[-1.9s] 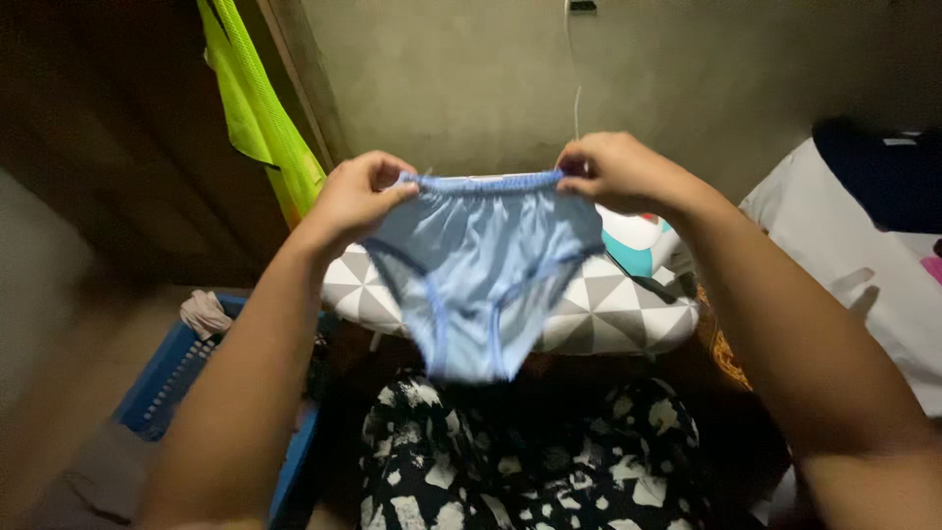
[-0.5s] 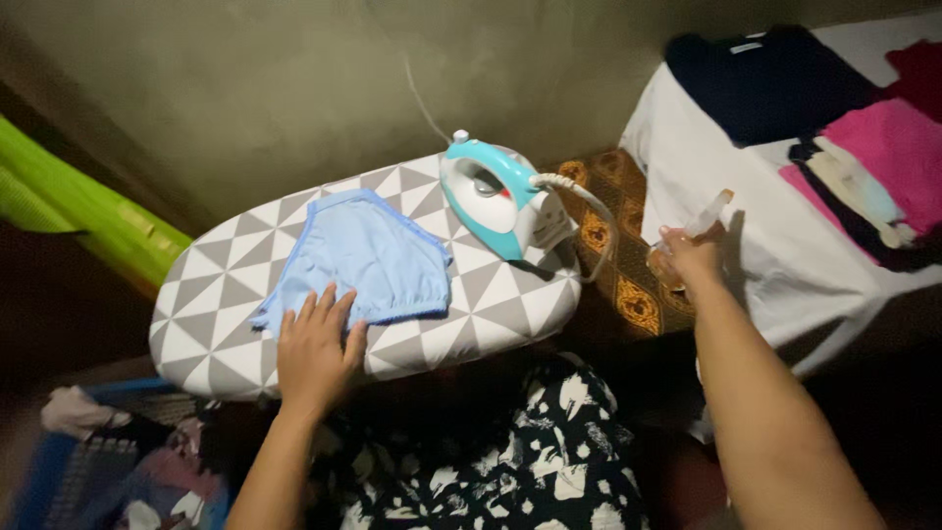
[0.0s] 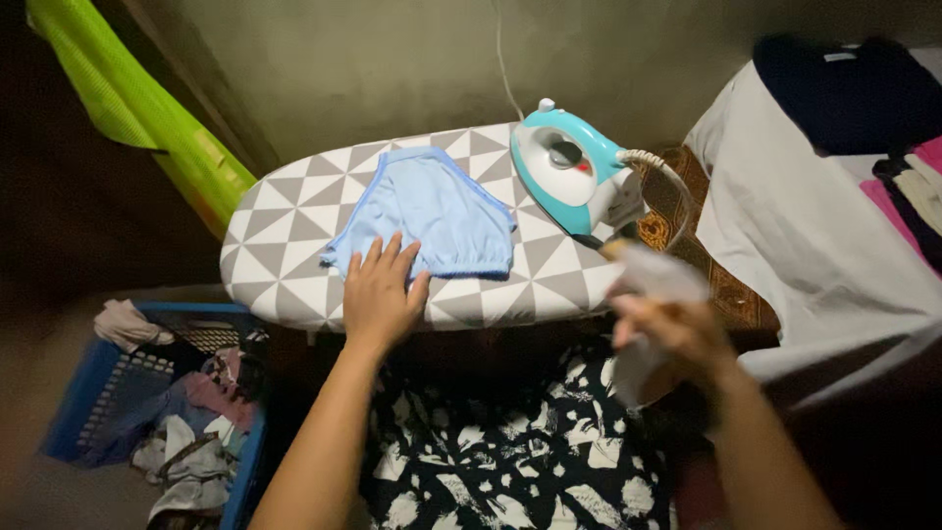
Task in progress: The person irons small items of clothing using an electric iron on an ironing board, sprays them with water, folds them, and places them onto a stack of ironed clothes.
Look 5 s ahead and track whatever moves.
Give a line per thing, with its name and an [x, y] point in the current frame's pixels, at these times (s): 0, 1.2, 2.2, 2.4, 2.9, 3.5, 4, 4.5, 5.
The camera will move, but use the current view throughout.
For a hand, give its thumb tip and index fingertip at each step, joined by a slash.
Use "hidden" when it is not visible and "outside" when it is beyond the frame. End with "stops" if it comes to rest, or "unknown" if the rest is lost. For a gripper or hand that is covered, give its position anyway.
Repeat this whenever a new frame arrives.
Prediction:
teal and white electric iron: [571, 172] [571, 172] [571, 172] [571, 172] [571, 172] [559, 171] [472, 230] [444, 239] [385, 222]
clear spray bottle: [652, 317] [560, 271] [760, 259] [763, 240] [723, 269] stops
left hand: [425, 275]/[414, 244] [305, 270]/[279, 253] [431, 272]/[397, 228] [428, 273]/[395, 229] [429, 275]/[396, 232] [412, 266]/[366, 228] [330, 270]/[299, 246] [276, 254]/[257, 226] [277, 251]/[261, 222]
right hand: [628, 303]/[616, 284] [528, 228]/[543, 238] [704, 234]/[799, 239] [722, 212]/[816, 231] [610, 154]/[656, 115] [562, 141]/[585, 136] [473, 209]/[486, 188] [449, 213]/[455, 190] [398, 221]/[408, 191]

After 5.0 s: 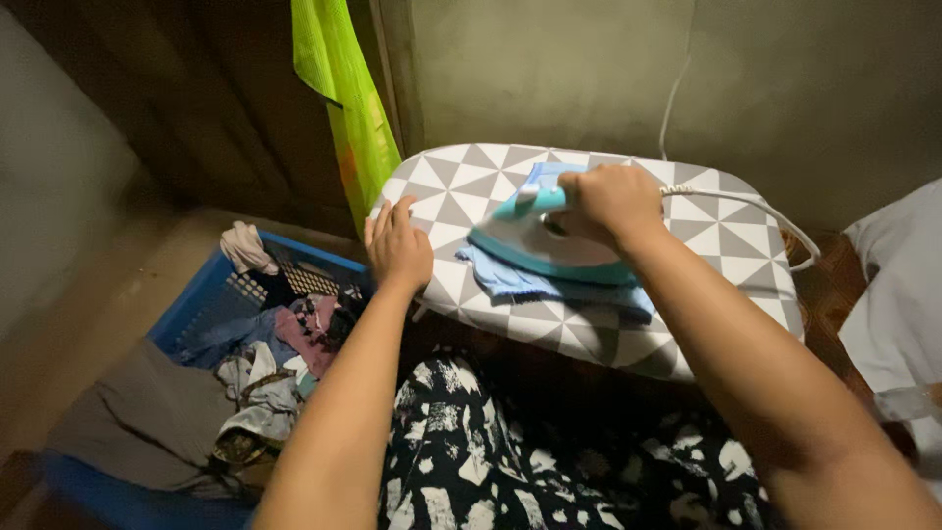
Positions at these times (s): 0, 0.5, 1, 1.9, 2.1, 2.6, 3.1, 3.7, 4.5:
teal and white electric iron: [556, 236] [590, 227] [584, 226] [582, 162] [586, 158] [613, 190] [668, 256] [564, 184] [553, 193]
left hand: [415, 231]/[410, 199] [477, 243]/[477, 235] [465, 224]/[458, 205] [483, 243]/[456, 183] [482, 240]/[456, 182] [462, 227]/[443, 184] [460, 226]/[447, 185] [441, 209]/[423, 183] [411, 203]/[395, 183]
right hand: [555, 235]/[574, 209] [591, 213]/[603, 191] [590, 210]/[602, 187] [588, 144]/[597, 133] [588, 142]/[594, 130] [623, 170]/[624, 158] [675, 241]/[680, 221] [573, 165]/[578, 157] [555, 172]/[561, 159]

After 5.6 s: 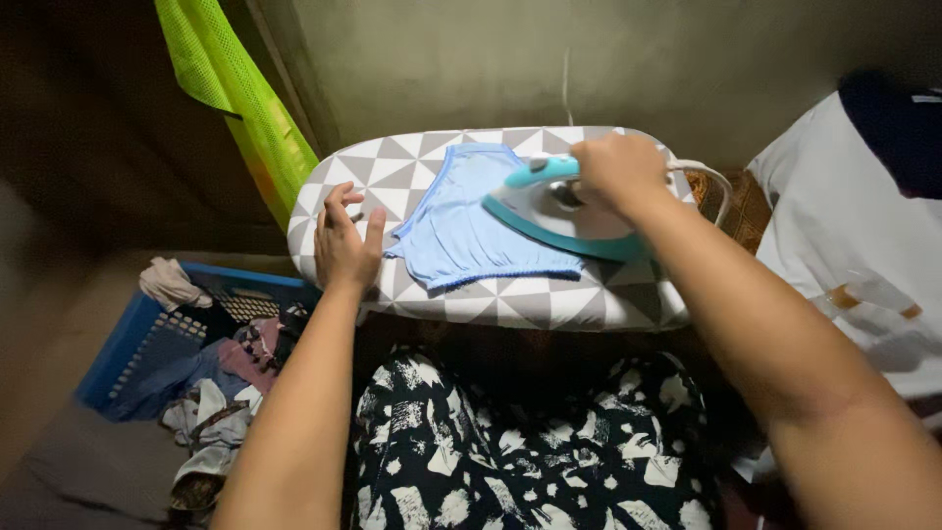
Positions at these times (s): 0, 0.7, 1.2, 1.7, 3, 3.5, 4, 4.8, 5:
light blue underwear: [474, 228] [474, 228] [474, 228] [474, 228] [489, 242] [507, 256] [480, 272] [443, 321] [444, 340]
teal and white electric iron: [567, 211] [543, 181] [524, 153] [661, 183] stops
left hand: [381, 213]/[347, 185] [423, 244]/[405, 199] [428, 250]/[402, 189] [431, 255]/[403, 198] [444, 327]/[429, 276] [433, 324]/[430, 283] [371, 267]/[378, 250] [374, 254]/[392, 239] [329, 258]/[348, 237]
right hand: [575, 176]/[574, 166] [559, 153]/[562, 140] [541, 128]/[543, 124] [687, 155]/[689, 150] [554, 191]/[558, 186] [606, 198]/[619, 192] [702, 264]/[705, 267] [519, 337]/[506, 301] [571, 321]/[555, 300]

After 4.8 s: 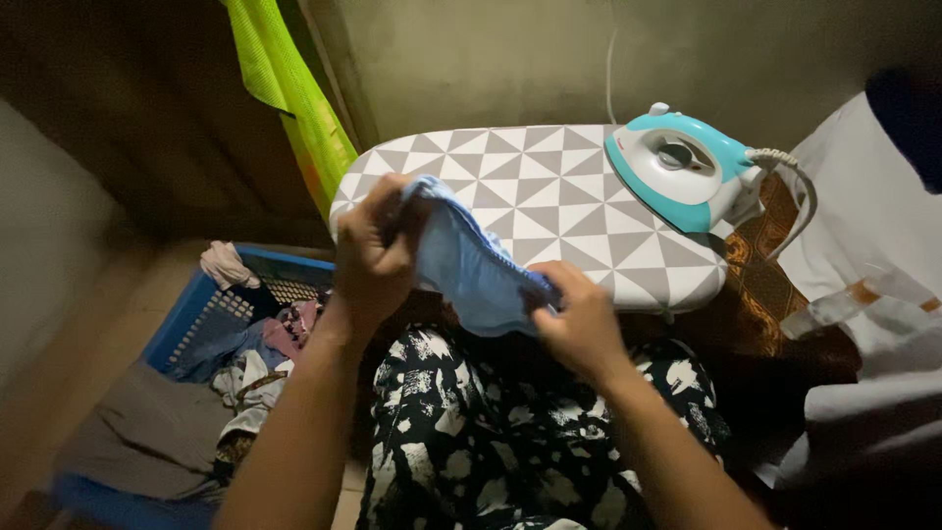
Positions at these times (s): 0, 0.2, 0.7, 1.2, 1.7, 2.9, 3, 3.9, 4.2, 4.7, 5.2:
light blue underwear: [474, 265] [474, 277] [536, 252] [512, 213] [507, 208] [508, 229] [509, 230] [511, 239] [499, 246] [526, 243] [543, 240]
left hand: [414, 216]/[431, 202] [375, 218]/[392, 201] [452, 205]/[458, 211] [416, 134]/[412, 127] [492, 290]/[489, 264] [473, 239]/[450, 233] [474, 253]/[449, 241] [499, 248]/[502, 221] [467, 246]/[455, 216] [438, 210]/[417, 211] [489, 217]/[470, 196]
right hand: [542, 308]/[530, 274] [592, 291]/[577, 271] [604, 212]/[615, 202] [594, 137]/[602, 120] [538, 288]/[520, 264] [503, 237]/[521, 197] [535, 242]/[557, 205] [530, 236]/[526, 211] [531, 249]/[543, 211] [443, 305]/[486, 226] [447, 290]/[459, 251]

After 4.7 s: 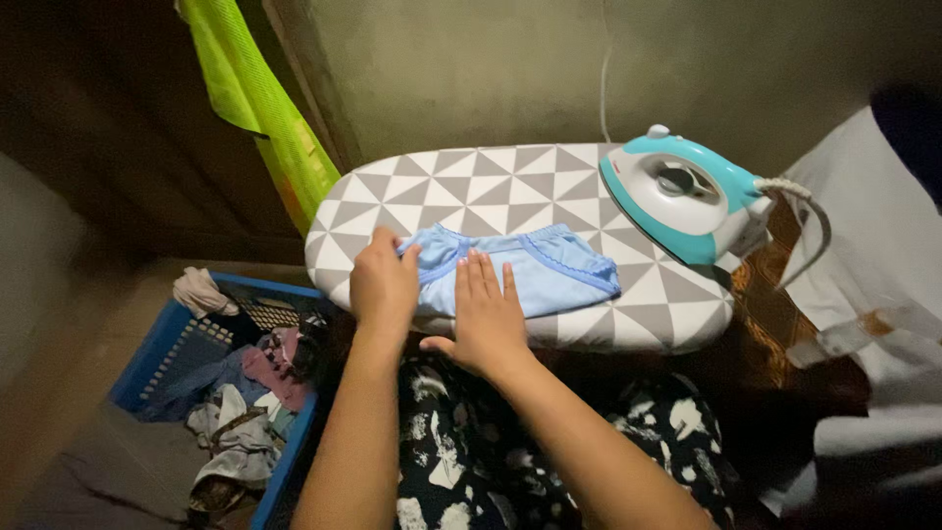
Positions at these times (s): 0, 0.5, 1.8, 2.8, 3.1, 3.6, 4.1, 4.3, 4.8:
light blue underwear: [512, 274] [541, 270] [487, 267] [496, 282] [501, 281] [495, 282] [495, 279] [504, 266] [508, 265]
teal and white electric iron: [681, 196] [681, 196] [681, 196] [660, 205] [656, 216] [619, 269] [622, 258] stops
left hand: [416, 246]/[392, 246] [471, 249]/[450, 225] [512, 309]/[509, 246] [471, 270]/[474, 238] [493, 267]/[497, 243] [507, 300]/[499, 292] [483, 293]/[493, 271] [481, 271]/[482, 258] [491, 282]/[490, 269]
right hand: [425, 348]/[469, 260] [429, 333]/[441, 288] [498, 258]/[515, 224] [648, 184]/[682, 141] [638, 186]/[689, 199] [592, 233]/[655, 227] [599, 228]/[661, 225] [595, 220]/[656, 208] [591, 226]/[651, 219]

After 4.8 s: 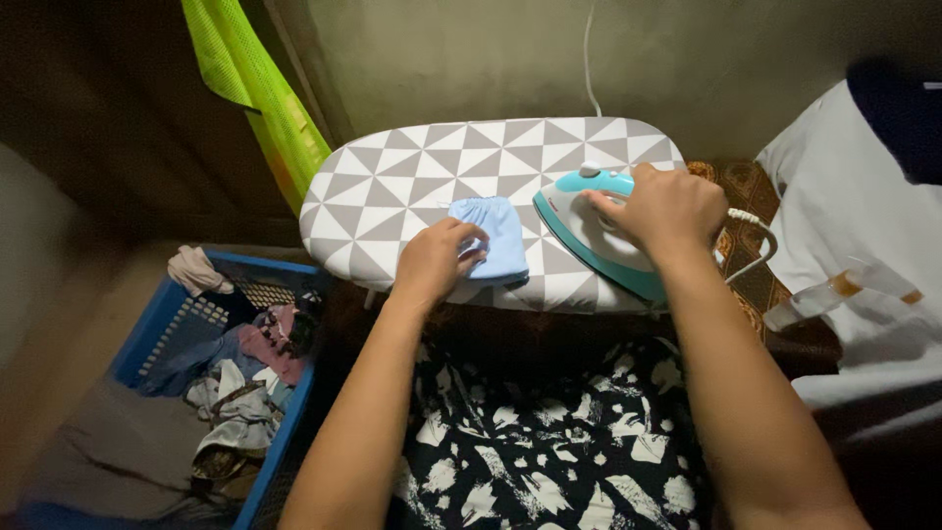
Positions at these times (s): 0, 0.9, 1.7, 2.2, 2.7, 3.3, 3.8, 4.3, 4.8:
teal and white electric iron: [608, 228] [525, 235] [567, 300] [534, 263] [527, 255] [526, 239] [542, 225] [546, 221] [636, 199]
left hand: [482, 256]/[482, 243] [388, 237]/[396, 244] [454, 218]/[445, 203] [453, 234]/[446, 214] [350, 219]/[343, 216] [319, 203]/[333, 187] [308, 213]/[324, 191] [409, 214]/[401, 189] [504, 309]/[500, 245]
right hand: [584, 199]/[645, 192] [515, 211]/[559, 196] [557, 299]/[590, 263] [516, 259]/[565, 233] [510, 248]/[556, 221] [510, 222]/[565, 208] [519, 200]/[578, 192] [524, 196]/[585, 193] [611, 163]/[657, 160]

